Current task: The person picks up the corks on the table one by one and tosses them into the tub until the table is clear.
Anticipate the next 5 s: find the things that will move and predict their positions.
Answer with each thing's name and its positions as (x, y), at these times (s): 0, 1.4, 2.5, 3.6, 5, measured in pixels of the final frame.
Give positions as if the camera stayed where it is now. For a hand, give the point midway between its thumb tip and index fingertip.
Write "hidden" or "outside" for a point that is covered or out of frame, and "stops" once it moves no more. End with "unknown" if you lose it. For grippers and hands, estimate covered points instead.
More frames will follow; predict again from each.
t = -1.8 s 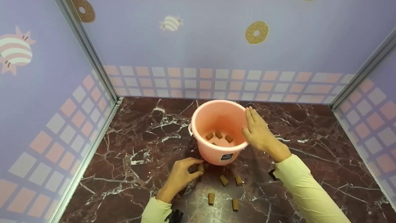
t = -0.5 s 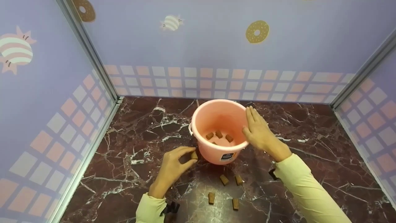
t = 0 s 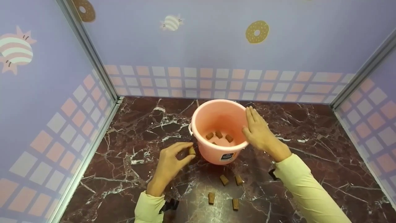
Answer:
small brown cork: (192, 151) (194, 139) (202, 132) (205, 130) (220, 140)
left hand: (191, 147) (193, 136) (201, 129) stops

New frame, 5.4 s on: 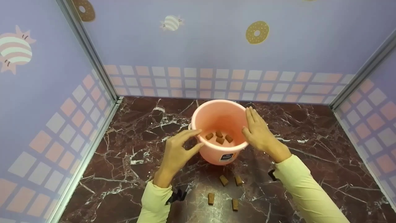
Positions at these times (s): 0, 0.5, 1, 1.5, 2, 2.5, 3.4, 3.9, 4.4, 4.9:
left hand: (200, 135) (201, 144) (202, 154) (205, 160) (207, 165) (208, 168) (207, 178) (208, 185) (210, 190) (211, 192)

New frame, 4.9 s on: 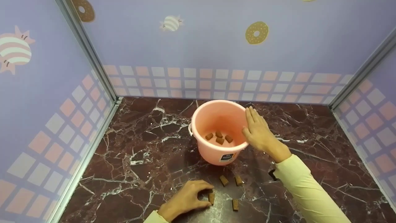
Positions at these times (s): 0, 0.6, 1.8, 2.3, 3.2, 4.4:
small brown cork: (212, 199) (212, 199) (212, 198) (212, 198) (210, 195) (206, 185)
left hand: (211, 192) (211, 193) (213, 195) (212, 194) (211, 192) (205, 182)

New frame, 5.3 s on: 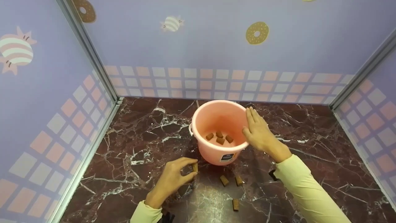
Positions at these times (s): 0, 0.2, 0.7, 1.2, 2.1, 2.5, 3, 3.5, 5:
small brown cork: (195, 167) (193, 164) (192, 158) (192, 151) (197, 140) (200, 136) (202, 134) (206, 132) (209, 131)
left hand: (195, 164) (193, 161) (192, 155) (192, 147) (197, 138) (199, 134) (202, 132) (206, 130) (209, 129)

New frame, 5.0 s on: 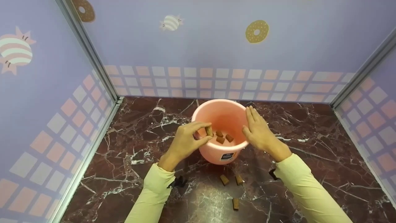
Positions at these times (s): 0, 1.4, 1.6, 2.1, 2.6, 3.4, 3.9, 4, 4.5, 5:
left hand: (209, 129) (207, 133) (207, 134) (206, 139) (204, 142) (204, 148) (204, 153) (205, 154) (207, 157) (212, 161)

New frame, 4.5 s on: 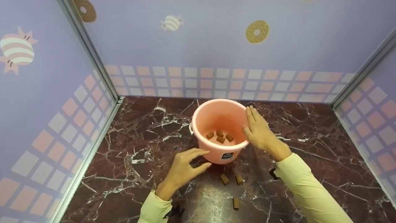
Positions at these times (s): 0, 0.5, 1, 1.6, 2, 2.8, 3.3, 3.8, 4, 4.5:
left hand: (208, 156) (213, 160) (216, 162) (219, 165) (221, 166) (223, 170) (223, 173) (222, 176) stops

